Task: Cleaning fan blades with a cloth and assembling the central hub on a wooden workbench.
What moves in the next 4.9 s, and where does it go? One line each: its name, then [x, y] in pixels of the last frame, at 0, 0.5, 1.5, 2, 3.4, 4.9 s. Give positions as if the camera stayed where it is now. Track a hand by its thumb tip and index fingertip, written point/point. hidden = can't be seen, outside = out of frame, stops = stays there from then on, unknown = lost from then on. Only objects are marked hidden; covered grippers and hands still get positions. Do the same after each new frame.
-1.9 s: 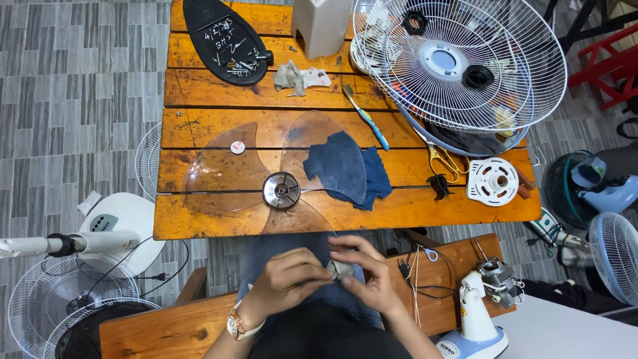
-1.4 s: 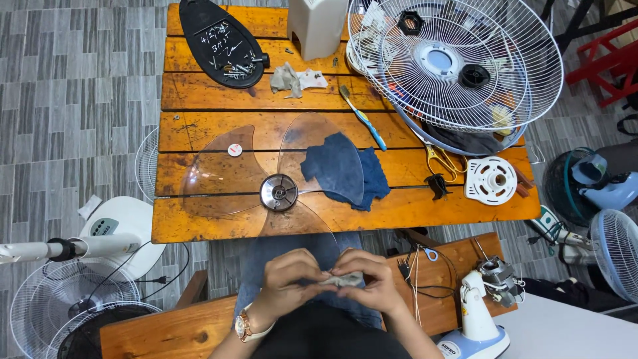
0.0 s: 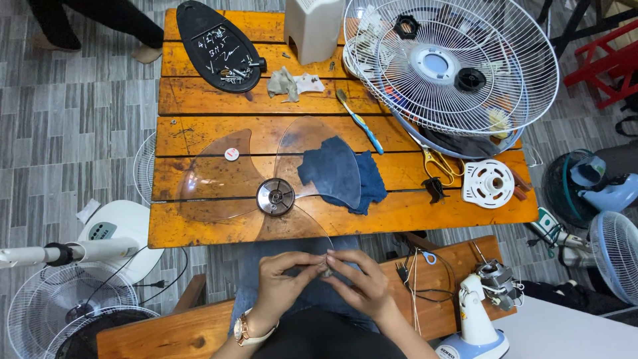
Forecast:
small grey cleaning wipe: [327, 271] [338, 274] [328, 286] [305, 266] [332, 259] [328, 266]
left hand: [325, 265]/[322, 260] [334, 276]/[338, 267] [321, 293]/[329, 280] [303, 270]/[313, 261] [325, 269]/[327, 255] [323, 270]/[321, 267]
right hand: [325, 277]/[329, 259] [340, 267]/[338, 264] [331, 281]/[331, 281] [320, 265]/[313, 261] [329, 259]/[329, 251] [330, 272]/[327, 267]

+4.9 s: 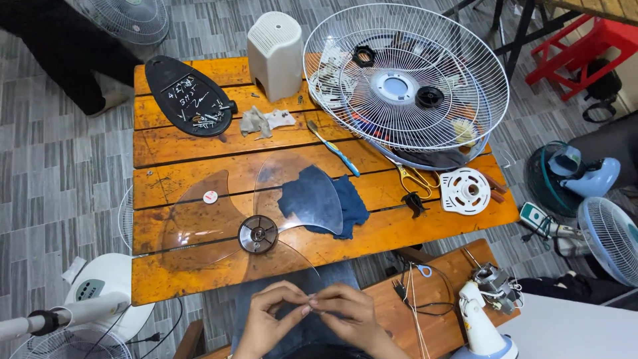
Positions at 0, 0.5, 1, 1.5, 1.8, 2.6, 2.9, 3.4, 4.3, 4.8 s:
small grey cleaning wipe: [313, 302] [317, 306] [315, 306] [319, 247] [268, 240] [266, 233] [264, 231] [263, 233] stops
left hand: [310, 306]/[308, 303] [307, 321]/[310, 318] [309, 311]/[298, 307] [235, 278]/[235, 275] [233, 271]/[232, 263] [267, 273]/[251, 269] [269, 273]/[253, 269] stops
right hand: [316, 308]/[311, 304] [314, 315]/[312, 299] [313, 312]/[315, 304] [318, 252]/[318, 251] [271, 240]/[267, 238] [272, 226]/[270, 225] [270, 229]/[267, 225] [270, 231]/[270, 229] [269, 229]/[266, 226] [268, 224]/[264, 222]

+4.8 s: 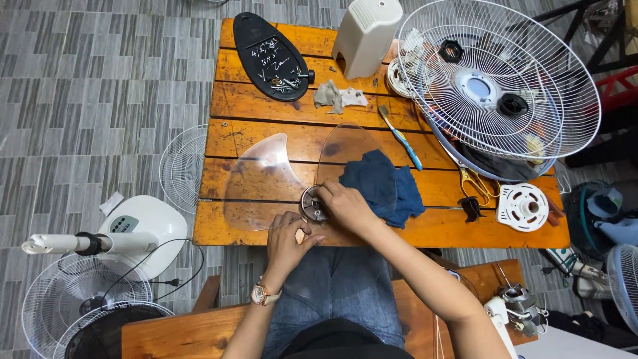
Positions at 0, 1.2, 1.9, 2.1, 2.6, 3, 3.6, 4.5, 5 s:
small grey cleaning wipe: [316, 199] hidden [341, 198] [398, 216] [364, 267] [287, 220] [317, 193] stops
translucent three-blade fan propeller: [316, 203] [316, 205] [318, 202] [318, 200] [325, 199] [325, 199] [320, 196] [323, 194] [328, 195]
left hand: [322, 237]/[307, 233] [320, 238]/[307, 231] [321, 234]/[307, 235] [317, 237]/[303, 231] [369, 271]/[370, 259] [296, 220]/[284, 223] [312, 193]/[309, 195] [320, 207]/[321, 205] [315, 203]/[313, 203]
right hand: [326, 196]/[322, 194] [318, 197]/[315, 195] [347, 199]/[346, 195] [402, 219]/[403, 215] [368, 267]/[366, 261] [389, 246]/[388, 236] [360, 256]/[361, 234] [358, 247]/[357, 236] [359, 247]/[358, 237]

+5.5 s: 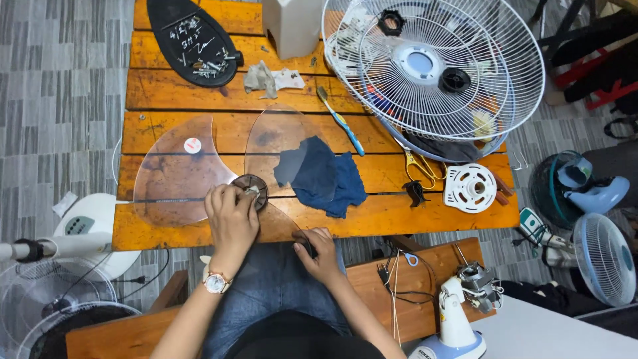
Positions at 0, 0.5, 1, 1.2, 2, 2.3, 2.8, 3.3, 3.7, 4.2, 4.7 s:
small grey cleaning wipe: [250, 192] [251, 194] [244, 182] [240, 176] [244, 187] [246, 190] [245, 190] [250, 186] [249, 188] [197, 135] [245, 188]
left hand: [251, 203]/[251, 200] [249, 200]/[249, 198] [253, 194]/[253, 192] [226, 175]/[225, 174] [239, 197]/[238, 197] [237, 196]/[238, 195] [239, 202]/[240, 198] [240, 197]/[244, 189] [243, 202]/[242, 191] [194, 149]/[191, 148] [239, 199]/[237, 195]

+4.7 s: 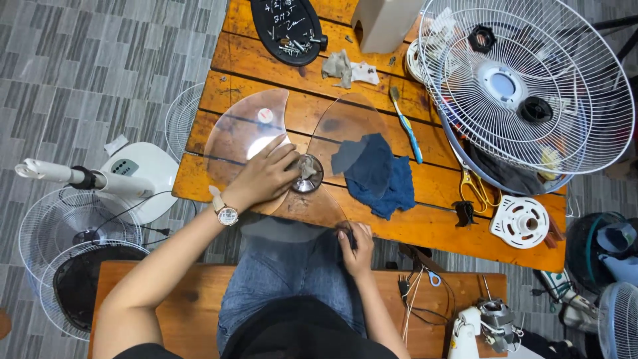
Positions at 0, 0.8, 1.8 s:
small grey cleaning wipe: [306, 169] [351, 219] hidden
left hand: [298, 178]/[298, 173] [344, 215]/[341, 209] [271, 211]/[273, 205]
right hand: [341, 232]/[340, 226] [344, 235]/[351, 224] [416, 185]/[420, 175]

